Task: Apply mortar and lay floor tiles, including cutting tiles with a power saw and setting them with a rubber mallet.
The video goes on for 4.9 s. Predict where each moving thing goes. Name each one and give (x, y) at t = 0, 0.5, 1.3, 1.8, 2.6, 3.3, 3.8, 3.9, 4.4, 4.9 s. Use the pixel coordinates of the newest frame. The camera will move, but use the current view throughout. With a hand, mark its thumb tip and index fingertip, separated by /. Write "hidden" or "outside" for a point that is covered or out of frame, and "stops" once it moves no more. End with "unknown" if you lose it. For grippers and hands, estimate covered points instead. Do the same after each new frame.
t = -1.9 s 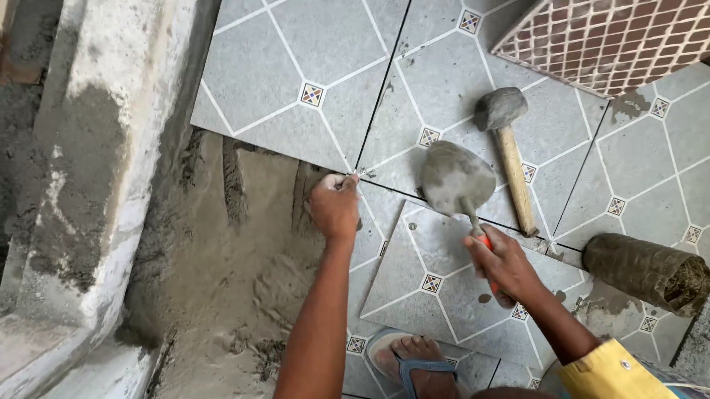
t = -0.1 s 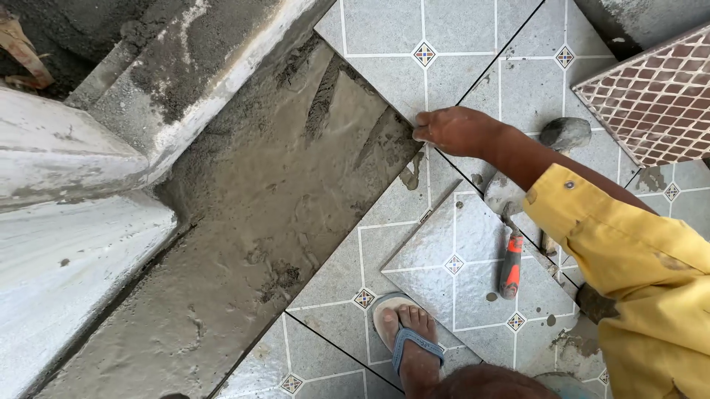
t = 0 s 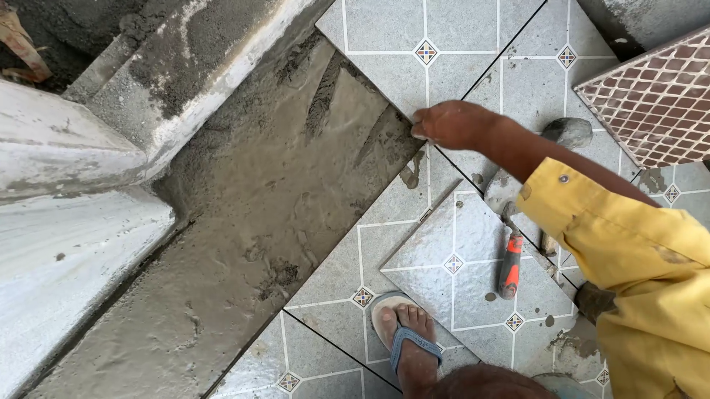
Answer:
rubber mallet with wooden handle: (566, 139) (566, 139) (566, 139) (569, 153) (459, 21) outside outside outside outside outside
right hand: (424, 136)/(416, 131) (435, 131)/(435, 126) (517, 180)/(530, 167) (559, 193)/(575, 190) (478, 66)/(483, 45) (461, 47)/(461, 8) outside outside (514, 14)/outside (503, 9)/outside

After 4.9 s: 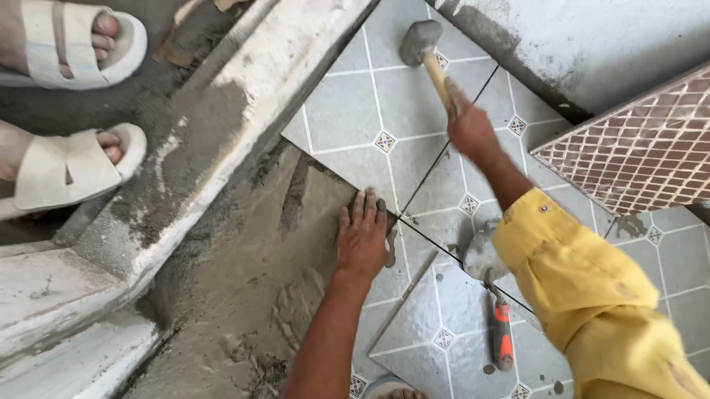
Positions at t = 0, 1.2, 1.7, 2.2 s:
rubber mallet with wooden handle: (433, 69) (398, 100) (454, 99) (459, 116)
left hand: (378, 232)/(379, 205) (380, 232)/(380, 198) (393, 222)/(389, 191) (449, 230)/(427, 184)
right hand: (452, 91)/(453, 61) (426, 130)/(419, 102) (471, 140)/(473, 111) (473, 154)/(480, 120)

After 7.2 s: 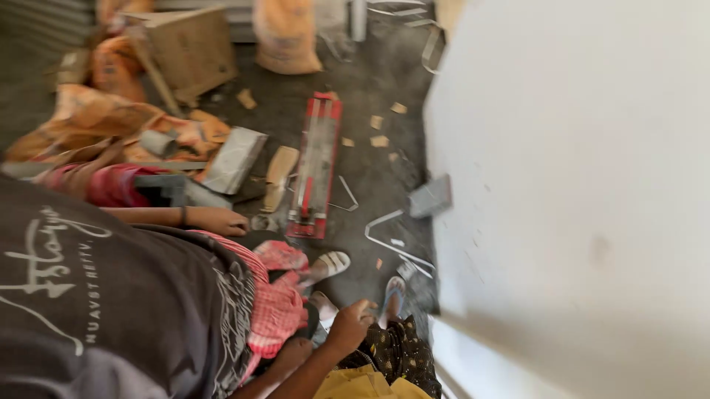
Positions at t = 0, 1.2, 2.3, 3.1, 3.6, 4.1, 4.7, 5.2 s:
green and grey power saw: hidden (615, 53) (615, 53) (615, 53) (615, 53) (614, 41) outside outside
left hand: (370, 317)/(372, 306) outside outside unknown
right hand: (464, 359)/(464, 354) (438, 110)/(440, 120) (442, 12)/(441, 21) outside (626, 70)/(621, 76) (621, 50)/(615, 55) outside outside

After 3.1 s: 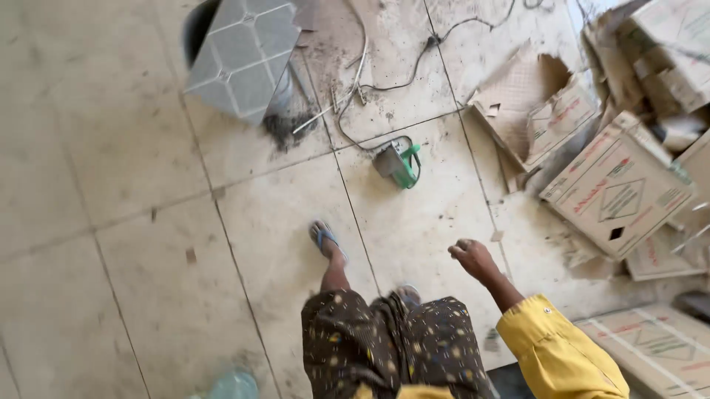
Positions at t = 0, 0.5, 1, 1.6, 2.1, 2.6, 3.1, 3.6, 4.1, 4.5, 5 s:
green and grey power saw: (398, 164) (398, 164) (380, 169) outside outside stops
grey patterned tile with notched corner: (244, 55) (244, 55) (244, 55) (250, 68) (250, 62) (255, 62) stops
right hand: (450, 243)/(454, 246) (428, 150)/(436, 154) (394, 159)/(394, 161) outside/(331, 6) outside stops

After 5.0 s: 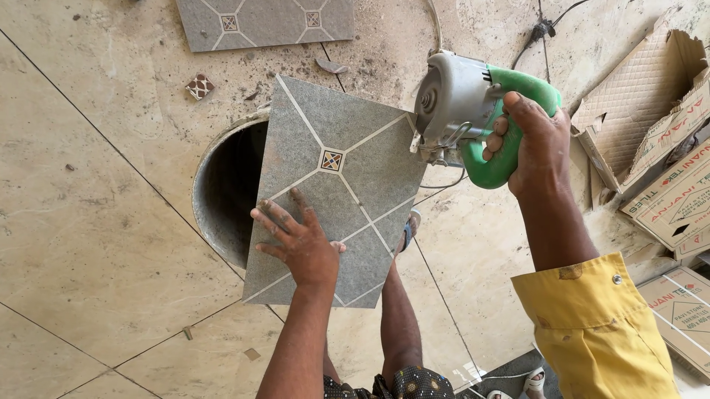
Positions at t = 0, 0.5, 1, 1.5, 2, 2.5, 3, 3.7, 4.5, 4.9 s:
green and grey power saw: (481, 115) (481, 120) (480, 124) (477, 125) (474, 128) (472, 135) (472, 132) (471, 133) (470, 137) (479, 139)
right hand: (508, 95)/(505, 95) (509, 101)/(504, 100) (508, 106)/(503, 106) (508, 109)/(502, 110) (505, 112)/(500, 116) (504, 117)/(499, 115) (507, 117)/(501, 121) (504, 120)/(498, 124) (498, 123)/(493, 123) (526, 123)/(511, 129)

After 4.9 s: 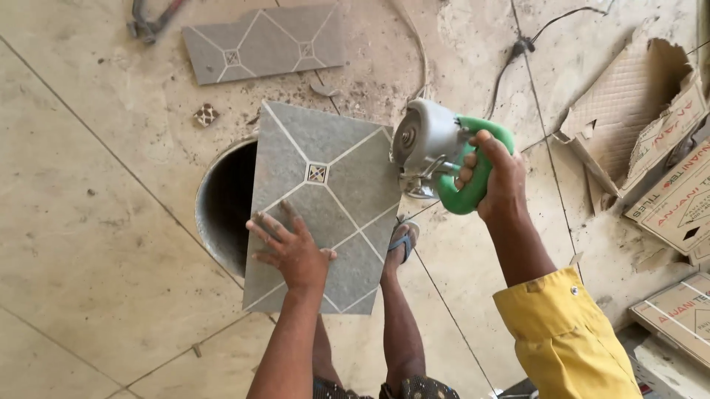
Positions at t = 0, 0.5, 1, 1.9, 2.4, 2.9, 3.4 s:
green and grey power saw: (447, 152) (445, 157) (444, 153) (443, 173) stops
right hand: (485, 136)/(476, 142) (473, 136)/(467, 144) (476, 132)/(469, 137) (483, 150)/(480, 160) stops

